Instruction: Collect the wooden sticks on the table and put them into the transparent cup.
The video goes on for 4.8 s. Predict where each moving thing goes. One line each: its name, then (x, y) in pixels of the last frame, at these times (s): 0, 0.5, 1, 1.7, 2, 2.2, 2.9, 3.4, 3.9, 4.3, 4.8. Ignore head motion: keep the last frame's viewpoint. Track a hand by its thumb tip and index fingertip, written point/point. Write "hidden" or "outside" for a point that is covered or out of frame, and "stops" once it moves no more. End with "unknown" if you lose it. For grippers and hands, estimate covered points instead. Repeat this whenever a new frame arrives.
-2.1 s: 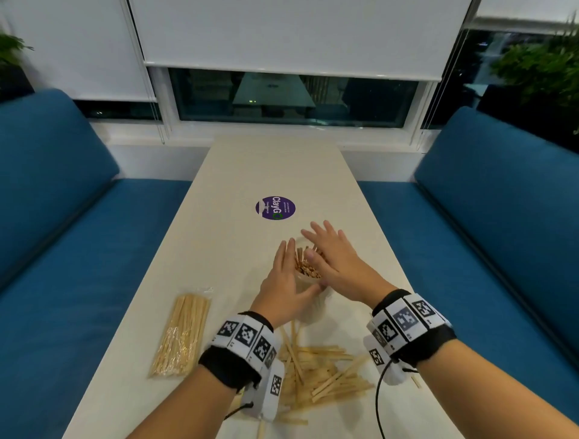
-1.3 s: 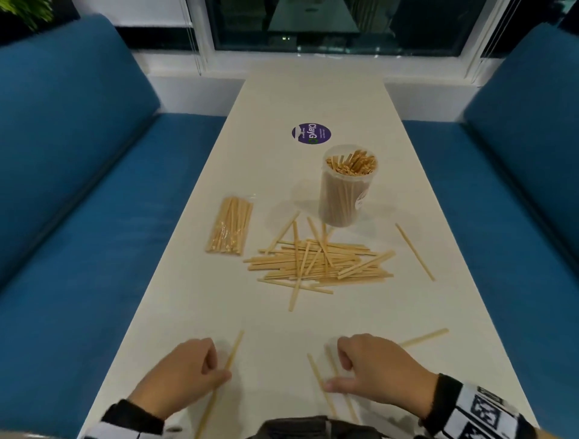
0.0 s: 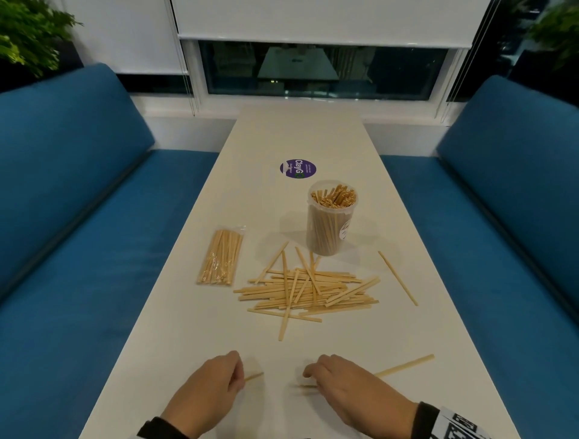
single wooden stick: (248, 378) (284, 310) (264, 322) (276, 237) hidden hidden hidden hidden hidden hidden hidden
pair of wooden sticks: (312, 387) (301, 291) hidden hidden hidden hidden hidden hidden hidden hidden hidden
single wooden stick: (402, 367) (402, 367) (388, 373) (395, 261) (390, 266) (386, 270) hidden hidden hidden hidden hidden
left hand: (245, 371)/(245, 380) (305, 307)/(303, 313) (273, 290)/(271, 319) (286, 249)/(274, 251) (290, 259)/(266, 253) (287, 261)/(276, 265) (318, 262)/(289, 261) (295, 258)/(287, 264) (282, 238)/(286, 245) (315, 231)/(330, 247) (316, 236)/(334, 250)
right hand: (320, 384)/(301, 372) (294, 302)/(298, 297) (375, 359)/(372, 347) (389, 271)/(391, 267) (394, 272)/(399, 276) (397, 272)/(396, 278) (347, 286)/(347, 278) (344, 293)/(346, 288) (345, 253)/(348, 261) (321, 229)/(315, 234) (300, 251)/(298, 249)

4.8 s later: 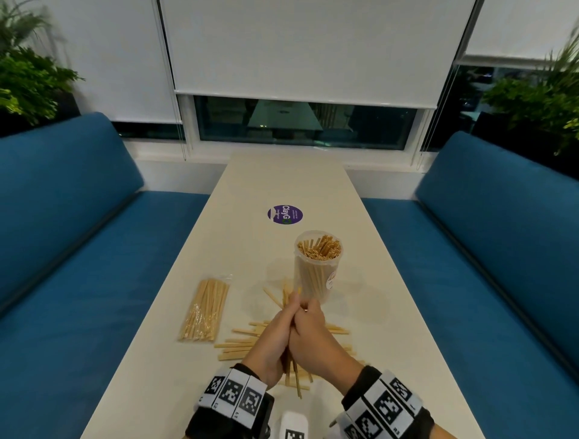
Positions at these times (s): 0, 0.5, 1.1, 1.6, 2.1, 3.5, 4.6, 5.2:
large bunch of wooden sticks: (258, 344) (258, 344) (267, 339) (282, 333) (276, 283) (296, 310) (296, 322) (301, 334)
left hand: (302, 292)/(321, 305) (244, 314)/(260, 323) (213, 326)/(223, 342) (220, 333)/(227, 349) (281, 316)/(267, 321) (311, 321)/(302, 320) (315, 312)/(306, 324) (322, 322)/(309, 333)
right hand: (287, 307)/(284, 303) (267, 319)/(253, 317) (273, 358)/(271, 314) (302, 342)/(281, 329) (280, 292)/(279, 285) (320, 243)/(333, 211) (291, 262)/(316, 219) (307, 255)/(297, 243)

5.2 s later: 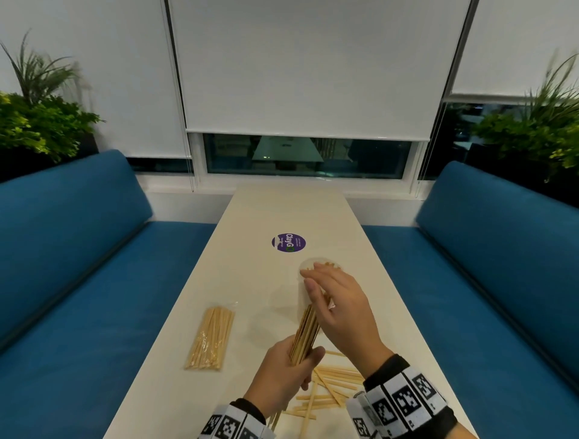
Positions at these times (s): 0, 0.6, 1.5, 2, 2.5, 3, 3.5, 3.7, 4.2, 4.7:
large bunch of wooden sticks: (304, 339) (310, 329) (311, 336) (318, 322) (310, 321) (292, 320) (309, 307) (333, 296) (330, 236) (319, 262)
left hand: (326, 346)/(313, 357) (321, 344)/(326, 336) (291, 338)/(318, 339) (292, 333)/(315, 330) (291, 282)/(299, 257) (328, 299)/(306, 269) (342, 290)/(337, 287) (324, 281)/(318, 249) (339, 306)/(299, 263) (337, 299)/(311, 265)
right hand: (310, 280)/(300, 269) (282, 319)/(310, 277) (286, 300)/(294, 307) (287, 292)/(297, 312) (277, 326)/(285, 347) (278, 349)/(275, 358) (295, 330)/(289, 315) (316, 296)/(318, 292) (318, 232)/(321, 232) (305, 270)/(313, 269)

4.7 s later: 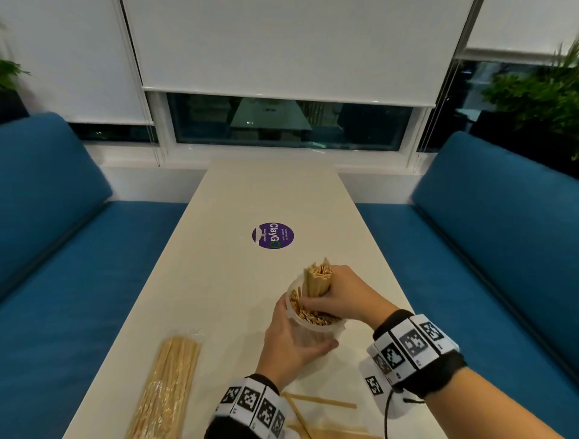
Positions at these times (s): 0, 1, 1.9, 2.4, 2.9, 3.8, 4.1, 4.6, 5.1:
large bunch of wooden sticks: (316, 285) (313, 304) hidden hidden hidden hidden hidden hidden hidden
thin bunch of wooden sticks: hidden hidden outside outside outside outside (256, 431) (245, 400) (243, 404)
single wooden stick: (320, 400) (320, 400) (320, 400) (320, 400) (320, 400) (320, 400) (320, 400) (311, 409) hidden
left hand: (343, 344)/(304, 288) (342, 349)/(308, 296) outside outside outside outside outside (253, 411)/(256, 427) (260, 402)/(265, 418)
right hand: (296, 298)/(306, 292) (299, 274)/(297, 241) outside outside outside outside outside (328, 407)/(329, 402) (322, 423)/(322, 429)

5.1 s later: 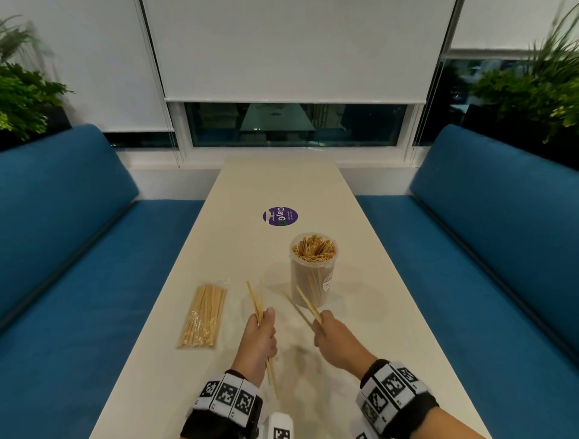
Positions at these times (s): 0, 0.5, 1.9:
small bunch of wooden sticks: (316, 319) (272, 325) (319, 301)
thin bunch of wooden sticks: (261, 319) (251, 291) hidden
left hand: (272, 307)/(276, 318) (256, 280)/(272, 303) (320, 312)/(325, 326)
right hand: (316, 326)/(316, 330) (266, 344)/(276, 339) (316, 265)/(314, 296)

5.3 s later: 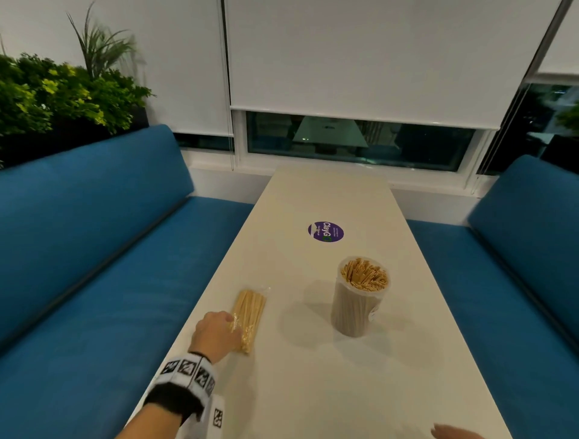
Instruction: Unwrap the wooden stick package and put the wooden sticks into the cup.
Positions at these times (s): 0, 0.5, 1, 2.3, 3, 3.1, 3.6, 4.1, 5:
plastic package of wooden sticks: hidden hidden hidden outside outside outside (342, 426) (333, 402) (339, 414)

